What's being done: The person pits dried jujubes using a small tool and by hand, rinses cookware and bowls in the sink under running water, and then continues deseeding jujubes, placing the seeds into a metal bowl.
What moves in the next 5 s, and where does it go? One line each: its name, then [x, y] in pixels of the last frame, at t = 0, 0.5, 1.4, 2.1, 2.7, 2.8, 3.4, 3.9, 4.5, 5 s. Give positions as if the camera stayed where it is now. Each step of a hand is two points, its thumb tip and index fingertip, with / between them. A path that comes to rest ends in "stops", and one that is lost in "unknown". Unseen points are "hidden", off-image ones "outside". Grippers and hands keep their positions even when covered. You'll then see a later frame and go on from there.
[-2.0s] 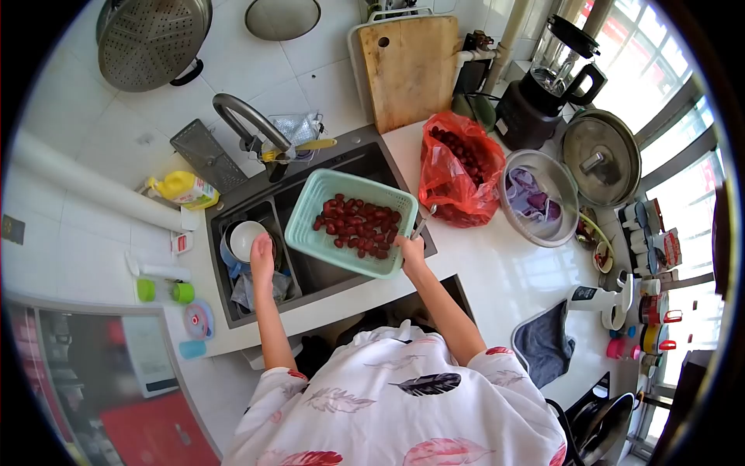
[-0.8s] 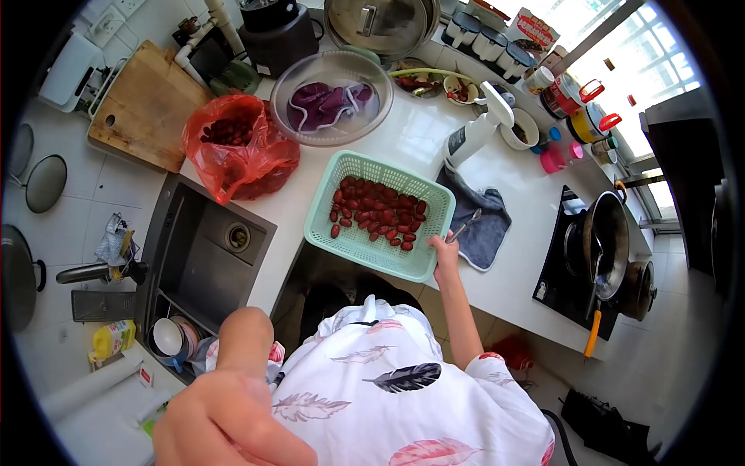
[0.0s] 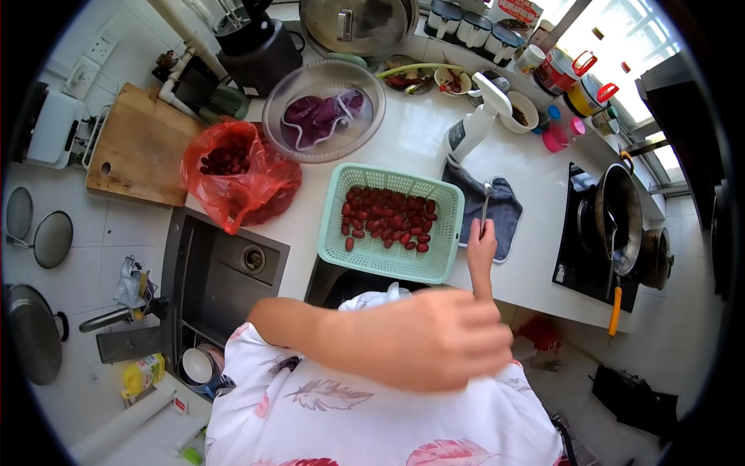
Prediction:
metal coring tool with scoop end: [484, 212] [441, 212] [489, 297] [484, 313] [492, 267] [472, 245] [421, 216] [436, 199] [434, 254] [447, 274]
dried red jujube: hidden hidden [408, 251] [409, 259] [363, 211] [363, 210] [351, 200] [364, 191] [373, 232] [377, 245]
left hand: [470, 355]/[485, 352] [374, 220]/[378, 204] [406, 262]/[415, 233] [405, 270]/[419, 244] [359, 221]/[377, 212] [361, 212]/[373, 213] [340, 194]/[364, 207] [353, 182]/[376, 197] [380, 249]/[385, 210] [380, 259]/[388, 227]
right hand: [476, 220]/[476, 228] [435, 213]/[427, 215] [479, 289]/[495, 279] [458, 306]/[478, 297] [465, 264]/[470, 259] [450, 245]/[452, 223] [427, 228]/[414, 186] [427, 206]/[429, 184] [431, 260]/[433, 256] [424, 282]/[429, 270]

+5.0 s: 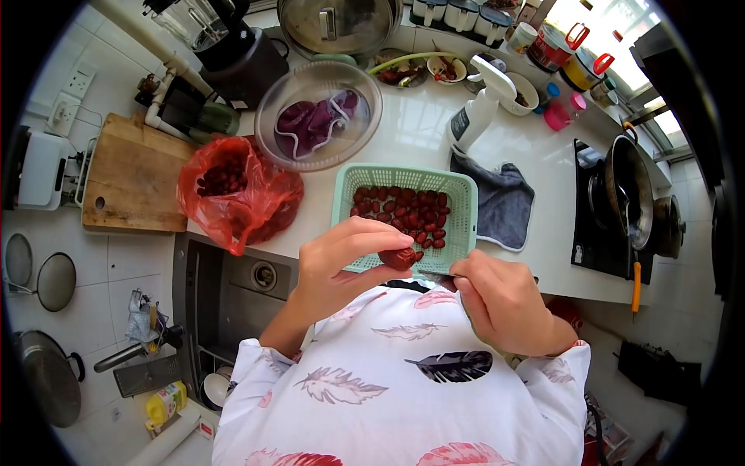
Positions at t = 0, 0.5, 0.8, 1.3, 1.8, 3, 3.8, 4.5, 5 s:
metal coring tool with scoop end: [477, 280] [479, 282] [479, 282] [483, 288] [490, 304] [477, 295] [486, 299] [496, 304] [483, 314]
dried red jujube: [398, 257] [396, 261] [397, 264] [399, 270] [404, 297] [406, 277] [401, 289] [401, 301] [406, 310]
left hand: [403, 271]/[409, 236] [399, 274]/[407, 241] [402, 277]/[410, 245] [402, 283]/[408, 250] [409, 312]/[419, 283] [414, 300]/[410, 263] [406, 279]/[389, 305] [410, 323]/[417, 295] [412, 316]/[418, 296]
right hand: [453, 291]/[457, 278] [443, 282]/[467, 285] [446, 283]/[470, 286] [446, 289]/[472, 293] [446, 314]/[469, 314] [437, 299]/[455, 297] [447, 303]/[445, 293] [458, 319]/[445, 294] [439, 319]/[438, 326]

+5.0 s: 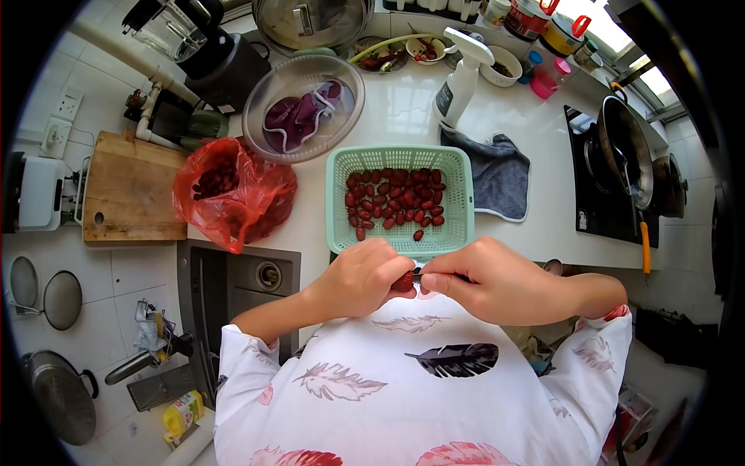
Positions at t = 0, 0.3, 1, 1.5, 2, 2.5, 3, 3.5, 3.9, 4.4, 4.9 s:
metal coring tool with scoop end: [483, 275] [491, 271] [492, 268] [487, 254] [480, 265] [486, 285] [487, 280] [486, 283] [497, 262] [436, 261] [465, 281]
dried red jujube: [403, 281] [405, 279] [404, 272] [404, 256] [400, 277] [404, 273] [404, 288] [399, 297] [375, 251] [384, 255] [403, 271]
left hand: [412, 289]/[412, 263] [421, 299]/[412, 271] [414, 292]/[410, 267] [417, 274]/[421, 243] [398, 265]/[399, 273] [401, 264]/[406, 267] [402, 275]/[405, 284] [398, 280]/[404, 292] [348, 201]/[379, 266] [359, 195]/[418, 251] [401, 282]/[410, 247]
right hand: [436, 284]/[437, 294] [448, 289]/[438, 281] [450, 287]/[454, 280] [435, 269]/[447, 275] [431, 281]/[438, 280] [446, 290]/[449, 286] [450, 304]/[440, 290] [433, 305]/[434, 294] [446, 273]/[457, 260] [394, 276]/[386, 234] [416, 290]/[405, 252]

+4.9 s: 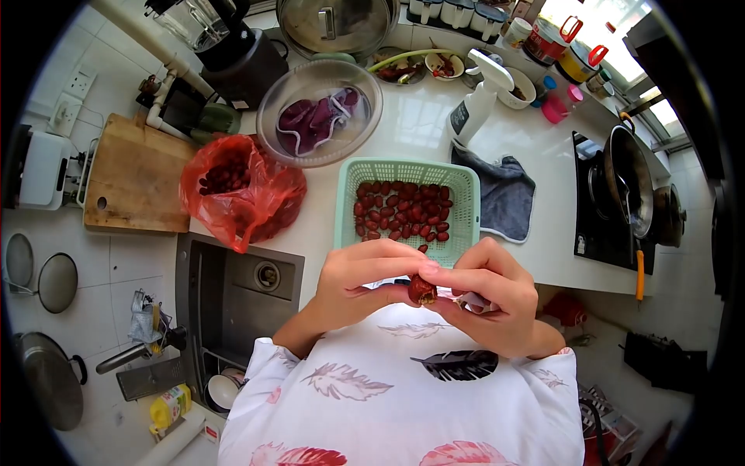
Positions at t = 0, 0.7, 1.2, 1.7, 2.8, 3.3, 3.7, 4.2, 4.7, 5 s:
metal coring tool with scoop end: [480, 303] [521, 292] [515, 302] [513, 306] [507, 300] [509, 309] [506, 301] [503, 295] [480, 291] [482, 286]
dried red jujube: [421, 289] [413, 279] [416, 276] [416, 280] [417, 286] [415, 311] [417, 311] [418, 331] [403, 300] [404, 297]
left hand: [416, 299]/[429, 267] [408, 294]/[424, 253] [411, 289]/[423, 255] [413, 294]/[427, 258] [429, 306]/[434, 269] [420, 331]/[421, 304] [421, 329]/[420, 305] [424, 349]/[418, 332] [413, 303]/[400, 296] [416, 313]/[412, 309]
right hand: [431, 308]/[429, 273] [491, 303]/[479, 285] [484, 299]/[474, 281] [479, 304]/[472, 282] [468, 301]/[475, 300] [461, 315]/[464, 309] [456, 317]/[458, 311] [452, 330]/[460, 329] [458, 306]/[459, 299] [455, 297]/[457, 292]

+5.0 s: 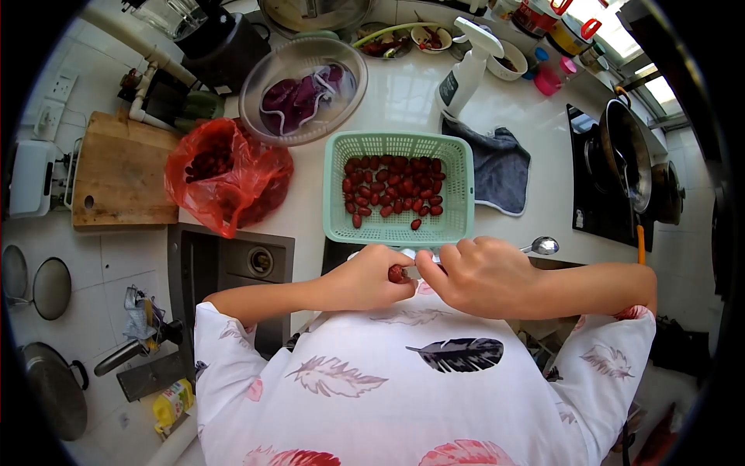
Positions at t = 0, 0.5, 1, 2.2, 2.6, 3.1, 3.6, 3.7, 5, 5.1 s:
metal coring tool with scoop end: [480, 259] [480, 255] [475, 272] [478, 247] [454, 255] [473, 224] [490, 216] [502, 231] [521, 278] [523, 276]
dried red jujube: [397, 274] [399, 263] hidden [389, 248] [396, 257] [419, 235] [411, 242] stops
left hand: [410, 290]/[405, 286] [404, 263]/[397, 258] [410, 282]/[407, 279] [411, 265]/[406, 253] [388, 277]/[406, 241] [414, 246]/[418, 213] [408, 254]/[415, 218] [406, 257]/[411, 217] [407, 260]/[405, 233] [406, 263]/[407, 233]
right hand: [450, 272]/[452, 265] [453, 272]/[433, 250] [440, 284]/[428, 285] [456, 267]/[459, 244] [418, 281]/[411, 239] [432, 246]/[445, 224] [446, 249]/[459, 238] [491, 237]/[488, 218] [498, 285]/[496, 271] [500, 283]/[502, 276]

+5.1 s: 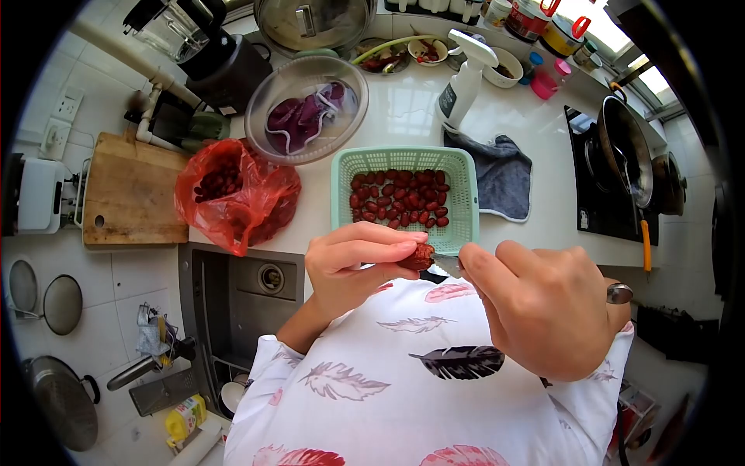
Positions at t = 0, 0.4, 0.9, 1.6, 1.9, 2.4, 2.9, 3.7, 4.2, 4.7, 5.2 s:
metal coring tool with scoop end: [524, 280] [523, 270] [523, 252] [483, 286] [481, 285] [477, 295] [481, 294] [487, 298] [483, 301] [486, 248] [488, 271]
dried red jujube: [416, 256] [421, 264] [420, 248] [408, 309] [405, 312] [410, 310] [414, 319] [414, 324] [409, 317] [400, 254] [407, 266]
left hand: [414, 273]/[413, 245] [417, 281]/[419, 256] [418, 271]/[422, 239] [429, 322]/[402, 319] [425, 325]/[391, 319] [433, 320]/[417, 317] [425, 323]/[415, 320] [426, 331]/[412, 323] [429, 326]/[410, 320] [423, 278]/[415, 254] [422, 269]/[408, 264]
right hand: [503, 287]/[504, 280] [495, 288]/[499, 281] [484, 275]/[481, 260] [453, 303]/[456, 293] [458, 302]/[462, 293] [447, 303]/[451, 294] [454, 316]/[457, 308] [461, 317]/[466, 308] [461, 308]/[471, 309] [458, 266]/[466, 256] [448, 279]/[453, 266]

